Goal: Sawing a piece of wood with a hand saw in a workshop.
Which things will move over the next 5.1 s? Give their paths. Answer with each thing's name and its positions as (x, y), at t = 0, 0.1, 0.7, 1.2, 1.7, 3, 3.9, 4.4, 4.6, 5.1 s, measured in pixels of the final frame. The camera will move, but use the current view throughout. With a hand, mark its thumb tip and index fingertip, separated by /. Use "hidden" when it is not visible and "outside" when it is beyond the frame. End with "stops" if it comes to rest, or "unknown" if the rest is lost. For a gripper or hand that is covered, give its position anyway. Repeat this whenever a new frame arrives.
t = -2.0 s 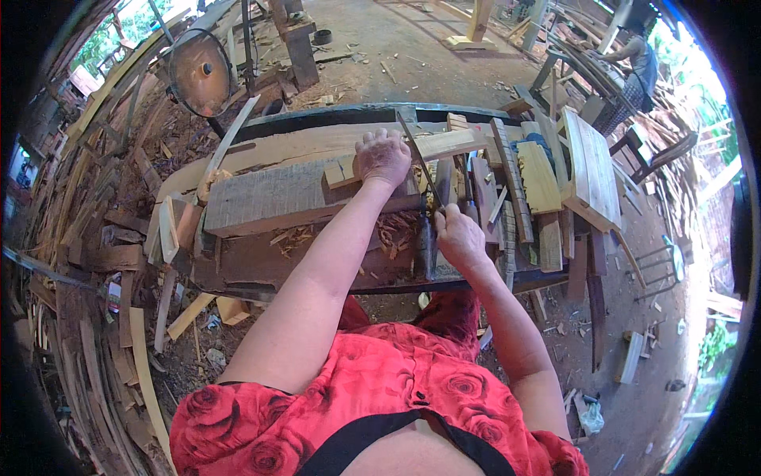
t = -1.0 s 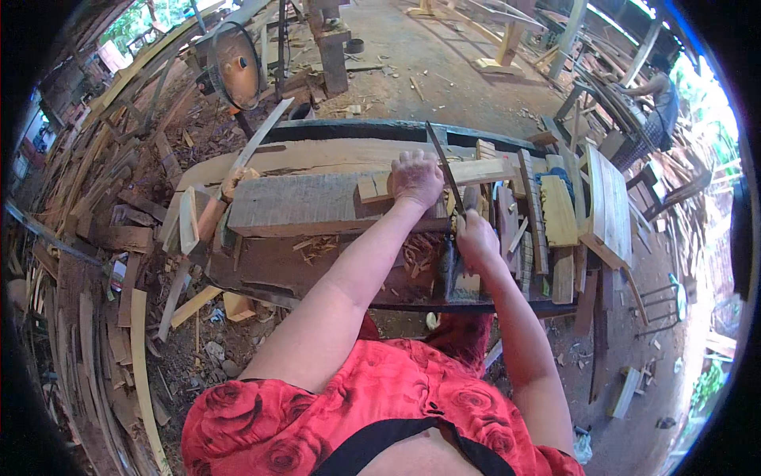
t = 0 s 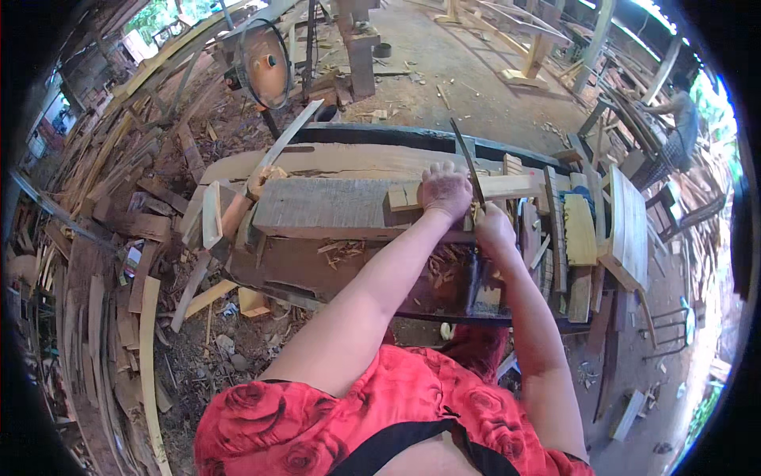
hand saw: (472, 174) (476, 191) (478, 197) (478, 188) (478, 185) (478, 193) (481, 204) (477, 179) (482, 210) (484, 216)
right hand: (481, 212)/(485, 216) (485, 230)/(489, 234) (486, 240)/(489, 247) (485, 234)/(489, 237) (484, 231)/(489, 234) (484, 237)/(486, 239) (489, 252)/(494, 255) (482, 220)/(486, 226) (488, 255)/(493, 260) (491, 266)/(496, 273)

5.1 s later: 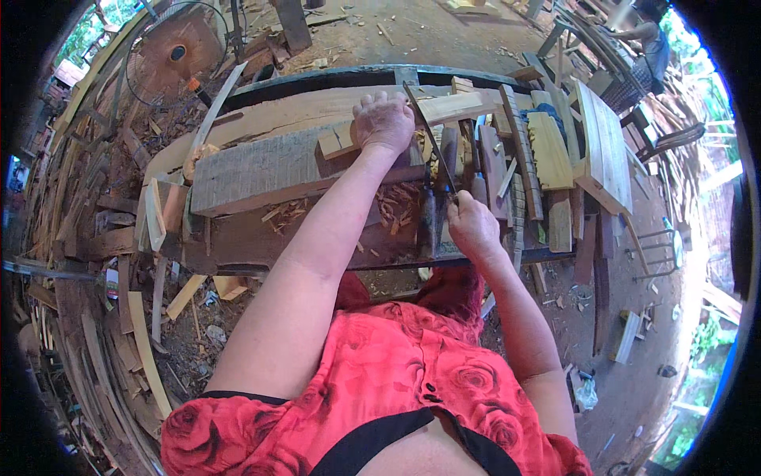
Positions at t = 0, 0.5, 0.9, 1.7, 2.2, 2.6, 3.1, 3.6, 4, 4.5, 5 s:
hand saw: (435, 146) (428, 132) (435, 143) (417, 108) (432, 138) (420, 112) (424, 125) (429, 137) (433, 151) (429, 135) (426, 121)
right hand: (452, 202)/(460, 208) (446, 183)/(451, 190) (448, 199)/(454, 204) (434, 156)/(439, 161) (449, 198)/(454, 203) (433, 158)/(438, 166) (441, 178)/(443, 182) (444, 186)/(446, 191) (448, 201)/(452, 204) (442, 186)/(443, 188) (440, 170)/(444, 175)

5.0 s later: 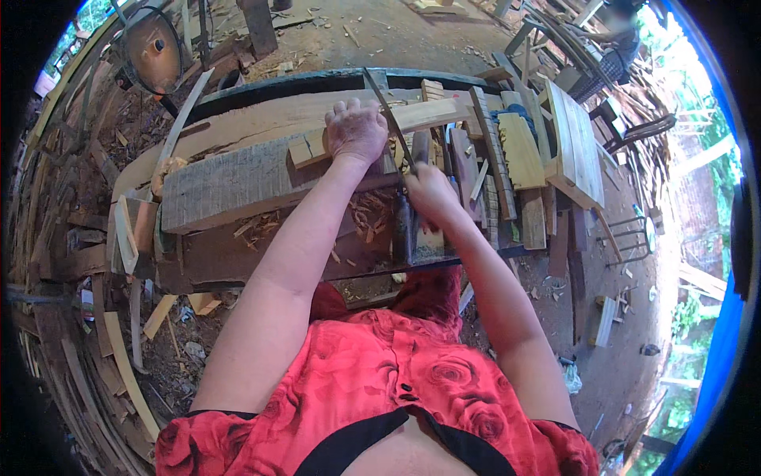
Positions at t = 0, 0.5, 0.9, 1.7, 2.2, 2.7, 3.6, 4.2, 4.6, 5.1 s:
hand saw: (396, 127) (390, 113) (390, 115) (399, 135) (396, 125) (390, 111) (408, 158) (400, 136) (400, 145) (429, 60)
left hand: (376, 117)/(369, 113) (375, 116)/(368, 114) (377, 116)/(370, 114) (376, 115)/(368, 112) (377, 115)/(370, 112) (376, 116)/(368, 114) (375, 115)/(367, 113) (377, 115)/(368, 114) (372, 113)/(364, 109) (364, 113)/(353, 109)
right hand: (411, 175)/(415, 180) (406, 164)/(407, 171) (408, 173)/(410, 176) (413, 190)/(416, 196) (412, 181)/(416, 185) (407, 163)/(408, 168) (422, 214)/(433, 217) (414, 192)/(419, 194) (411, 208)/(419, 211) (454, 131)/(452, 135)

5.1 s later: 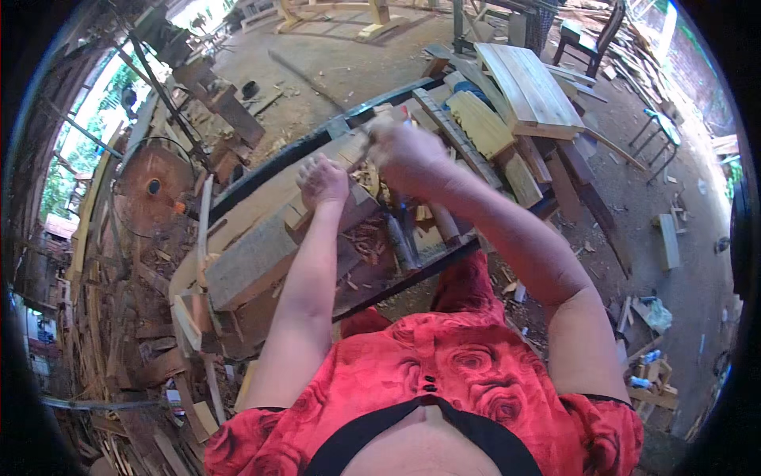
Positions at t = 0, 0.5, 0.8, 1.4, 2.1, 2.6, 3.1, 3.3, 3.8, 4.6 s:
hand saw: (333, 104) (496, 127) (488, 128) (488, 122) (485, 122) (483, 137) (468, 147) stops
pale wooden batten with saw cuts: (341, 163) (349, 158) (345, 137) (409, 125) (408, 129) (407, 137) (400, 140) stops
wide chisel with reddish-brown handle: (436, 208) (436, 208) (436, 208) (436, 208) (436, 208) (436, 208) (436, 208) (433, 193) (472, 215) (451, 151)
left hand: (332, 162)/(324, 163) (353, 175)/(328, 158) (342, 154)/(333, 157) (412, 140)/(408, 140) (412, 121)/(410, 127) (396, 139)/(385, 130) (305, 236)/(307, 226) (334, 266)/(336, 255) (390, 273)/(384, 262) (402, 278)/(389, 256)
right hand: (377, 146)/(384, 148) (499, 158)/(510, 154) (487, 161)/(501, 153) (487, 169)/(502, 156) (485, 171)/(499, 160) (491, 173)/(502, 162) (435, 229)/(438, 198) (443, 217)/(444, 191) (516, 242)/(504, 229) (470, 178)/(471, 164)

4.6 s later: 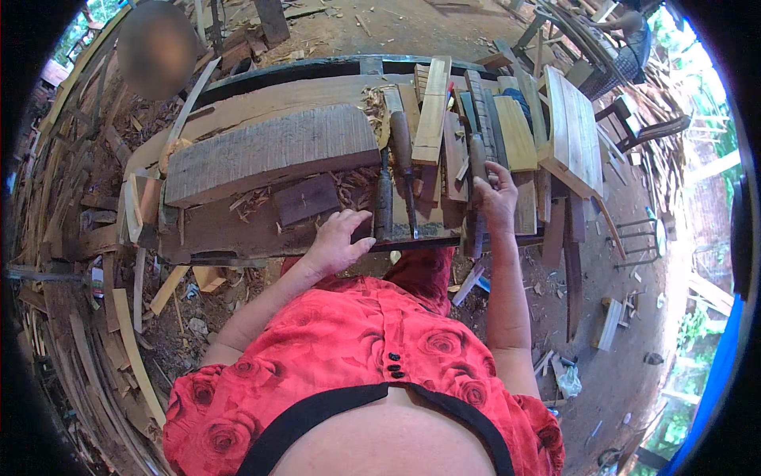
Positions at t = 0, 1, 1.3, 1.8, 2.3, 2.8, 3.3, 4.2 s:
long chisel with brown handle: (407, 173) (407, 173) (407, 173) (422, 161) (511, 149) (375, 190) (222, 231) (212, 248)
short chisel with dark handle: (384, 193) (384, 193) (384, 193) (385, 193) (406, 182) (400, 186) (394, 190) hidden
left hand: (372, 243)/(367, 215) (373, 248)/(369, 219) (374, 249)/(368, 220) (399, 227)/(377, 192) (421, 219)/(397, 176) (394, 247)/(390, 197) (223, 234)/(237, 239) (212, 227)/(236, 238)
right hand: (479, 179)/(486, 165) (429, 213)/(436, 199) (415, 225)/(417, 205) (431, 206)/(425, 198) (481, 218)/(482, 193) (393, 253)/(382, 231) (412, 148)/(416, 134) (360, 167)/(357, 118)

